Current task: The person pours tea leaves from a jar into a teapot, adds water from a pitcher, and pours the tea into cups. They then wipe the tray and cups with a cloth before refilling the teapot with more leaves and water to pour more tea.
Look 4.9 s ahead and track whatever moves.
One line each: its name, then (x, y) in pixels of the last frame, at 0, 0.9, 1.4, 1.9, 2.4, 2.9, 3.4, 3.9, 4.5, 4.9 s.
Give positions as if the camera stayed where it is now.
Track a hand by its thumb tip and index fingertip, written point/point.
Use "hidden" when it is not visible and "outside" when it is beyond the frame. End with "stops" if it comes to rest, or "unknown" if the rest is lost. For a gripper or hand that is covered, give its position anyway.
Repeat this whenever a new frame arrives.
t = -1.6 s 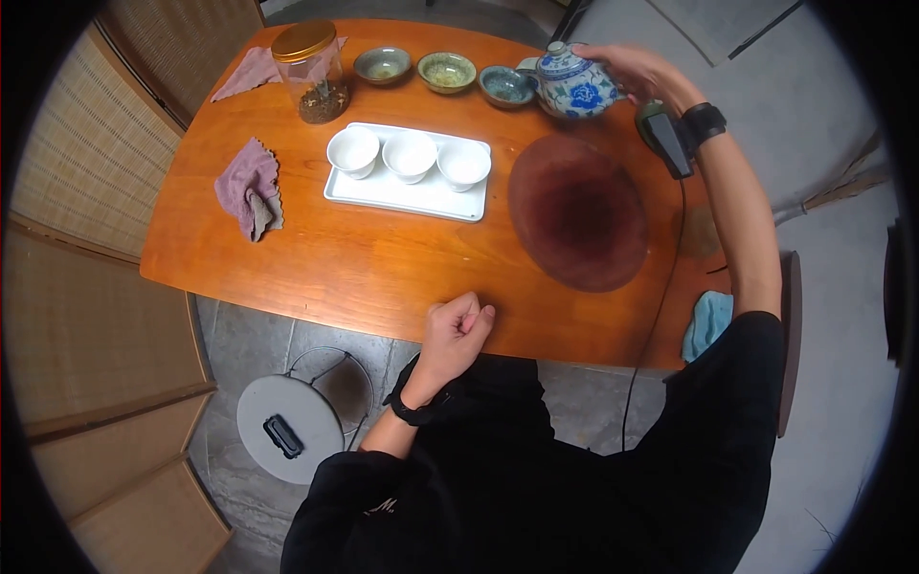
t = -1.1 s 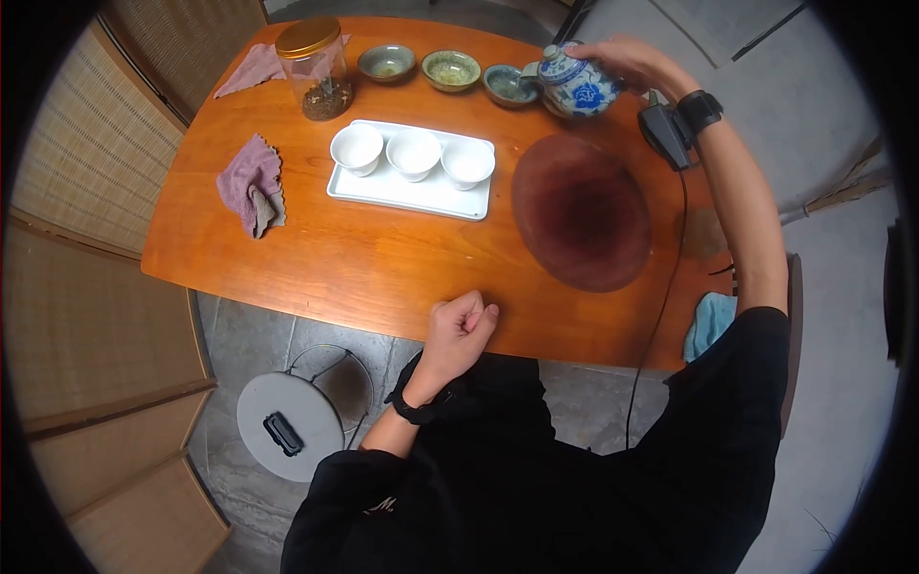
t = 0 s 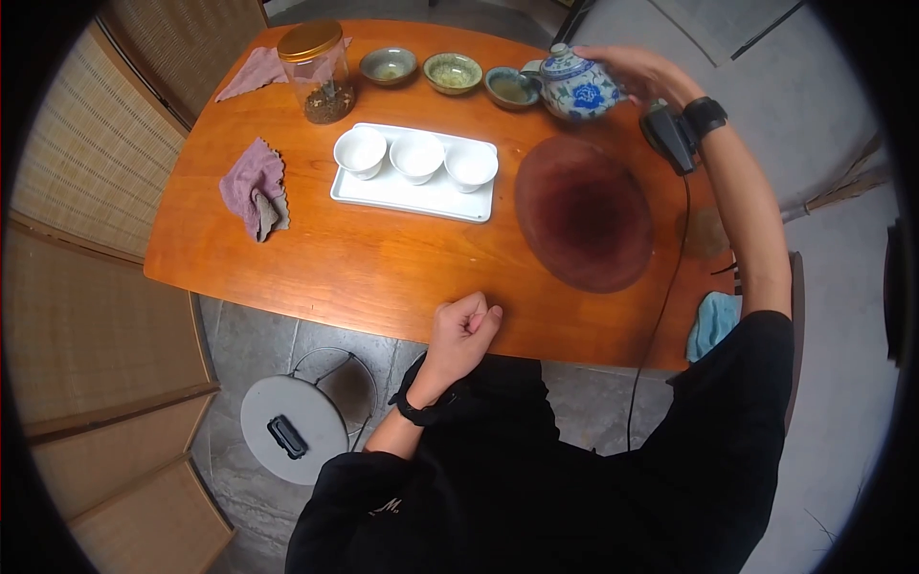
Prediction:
blue and white floral teapot: (577, 83) (545, 75) (520, 61) (508, 61) (504, 55) (507, 50) (501, 58) (487, 41) (441, 43) (426, 41)
right hand: (575, 52)/(602, 75) (566, 43)/(611, 76) (511, 28)/(537, 50) (484, 38)/(521, 39) (477, 41)/(520, 37) (474, 42)/(529, 41) (493, 22)/(523, 45) (510, 10)/(556, 41) (421, 21)/(458, 23) (390, 39)/(447, 22)

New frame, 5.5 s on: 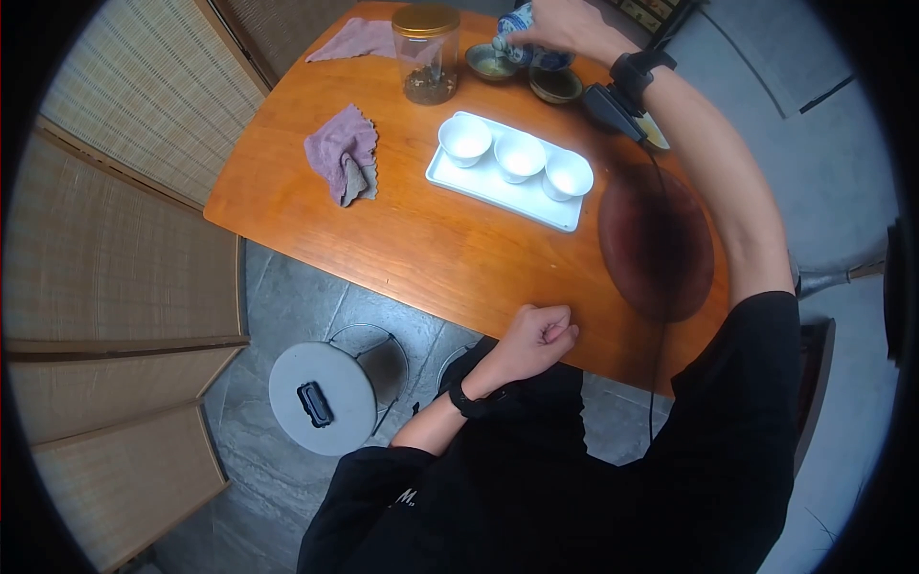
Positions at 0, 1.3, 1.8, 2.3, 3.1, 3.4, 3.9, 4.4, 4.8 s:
blue and white floral teapot: (533, 40) (529, 40) (531, 38) (536, 43) (658, 84) (706, 252) (688, 245) stops
right hand: (510, 41)/(552, 29) (512, 43)/(541, 31) (517, 41)/(542, 31) (522, 41)/(552, 30) (707, 79)/(727, 131) (746, 261)/(745, 305) (723, 255)/(724, 300) (718, 261)/(696, 305) (720, 336)/(714, 340)

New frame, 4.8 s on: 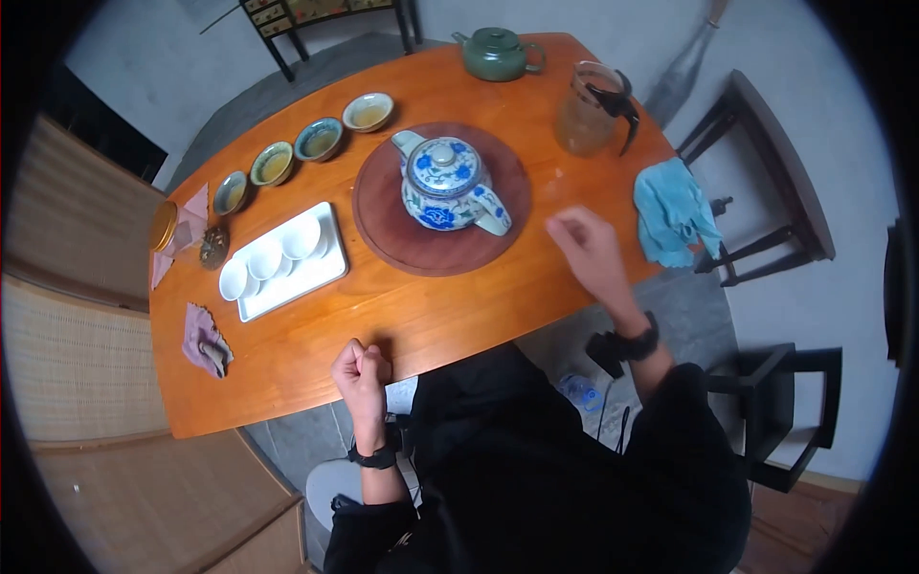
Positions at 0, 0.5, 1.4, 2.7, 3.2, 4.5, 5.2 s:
pale speckled tea bowl: (368, 112) (368, 112) (378, 106) (571, 48) (595, 45) (619, 53) (626, 52)
left hand: (374, 343)/(363, 372) (302, 177)/(279, 150) (372, 128)/(388, 91) (565, 72)/(561, 31) (585, 65)/(579, 34) (604, 37)/(632, 28) (614, 46)/(647, 39)
right hand: (551, 221)/(557, 228) (627, 150)/(648, 137) (606, 248)/(618, 250) stops

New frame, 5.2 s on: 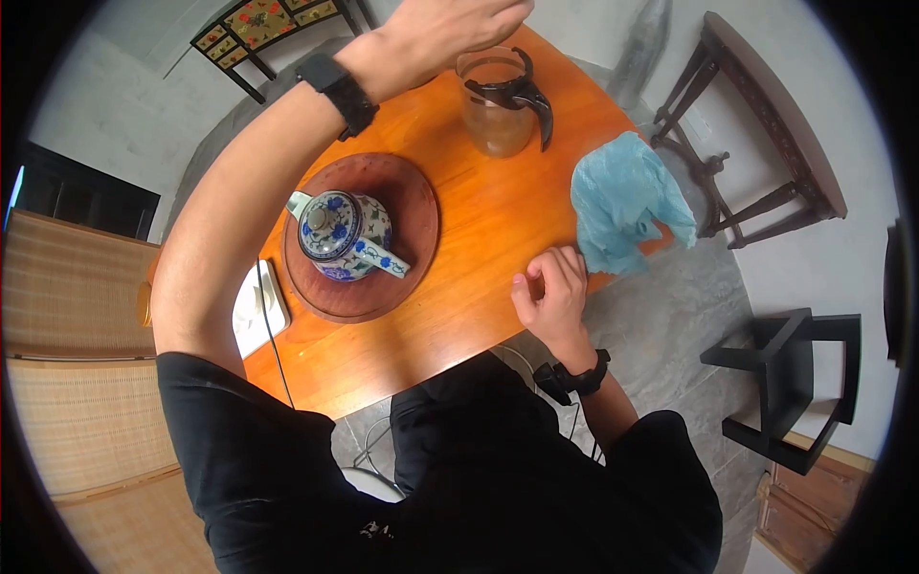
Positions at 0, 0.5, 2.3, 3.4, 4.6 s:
pale speckled tea bowl: (488, 32) (481, 31) (472, 22) (105, 397) (195, 405)
purple cloth with grey underside: (192, 381) (192, 381) (192, 381) (192, 381) (214, 342)
left hand: (480, 27)/(521, 2) (463, 37)/outside (475, 54)/outside (130, 443)/(85, 383) (227, 456)/(134, 365)
right hand: (517, 277)/(535, 279) (519, 272)/(535, 282) (515, 274)/(533, 288) (228, 421)/(221, 420) (207, 395)/(176, 352)

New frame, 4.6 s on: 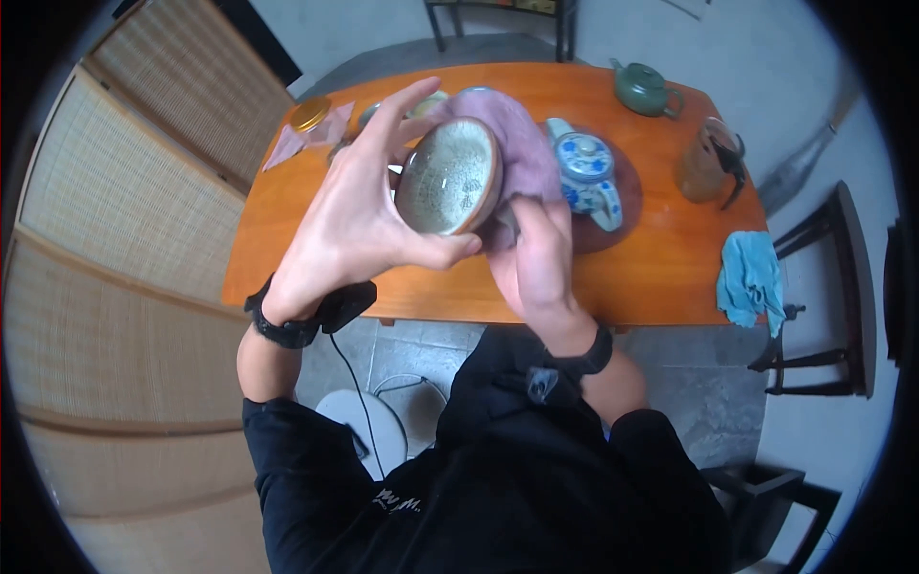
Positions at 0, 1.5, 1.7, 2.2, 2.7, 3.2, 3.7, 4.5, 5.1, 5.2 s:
pale speckled tea bowl: (449, 178) (542, 98) stops
blue-green glazed tea bowl: hidden hidden hidden (485, 102) (481, 90) (556, 55) (692, 92) (705, 109) stops
purple cloth with grey underside: (517, 148) (667, 244) (665, 244) (665, 246) (664, 245) (666, 246) (671, 250) (674, 255) stops
left hand: (468, 244)/(435, 86) (552, 117)/(551, 83) (550, 119)/(547, 83) (477, 127)/(482, 81) (478, 110)/(479, 75) (557, 75)/(558, 38) (702, 120)/(706, 97) (701, 127)/(697, 93) (696, 129)/(694, 100) (698, 130)/(695, 109)
right hand: (504, 173)/(484, 120) (668, 277)/(668, 252) (666, 282)/(667, 251) (665, 278)/(667, 252) (666, 276)/(670, 253) (666, 284)/(670, 251) (667, 286)/(674, 251) stops

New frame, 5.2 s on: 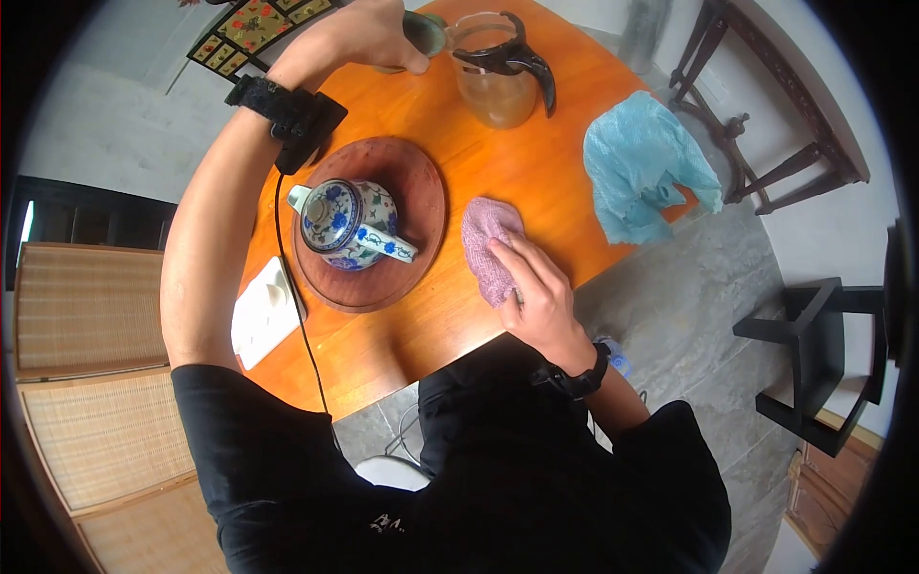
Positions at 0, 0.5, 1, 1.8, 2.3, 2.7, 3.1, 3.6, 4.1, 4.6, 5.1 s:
blue-green glazed tea bowl: (419, 36) (425, 32) (433, 29) (452, 24) (457, 23) hidden hidden hidden (459, 10) outside (394, 67)
purple cloth with grey underside: (491, 247) (490, 248) (490, 249) (491, 250) (491, 250) (491, 251) (491, 250) (491, 249) (491, 250) (533, 242) (439, 95)
left hand: (418, 70)/(406, 42) (420, 65)/(397, 29) (418, 63)/(403, 8) (431, 54)/outside (434, 24)/outside (450, 17)/outside (451, 16)/outside (448, 20)/outside (446, 21)/outside (450, 26)/outside (417, 108)/(420, 40)

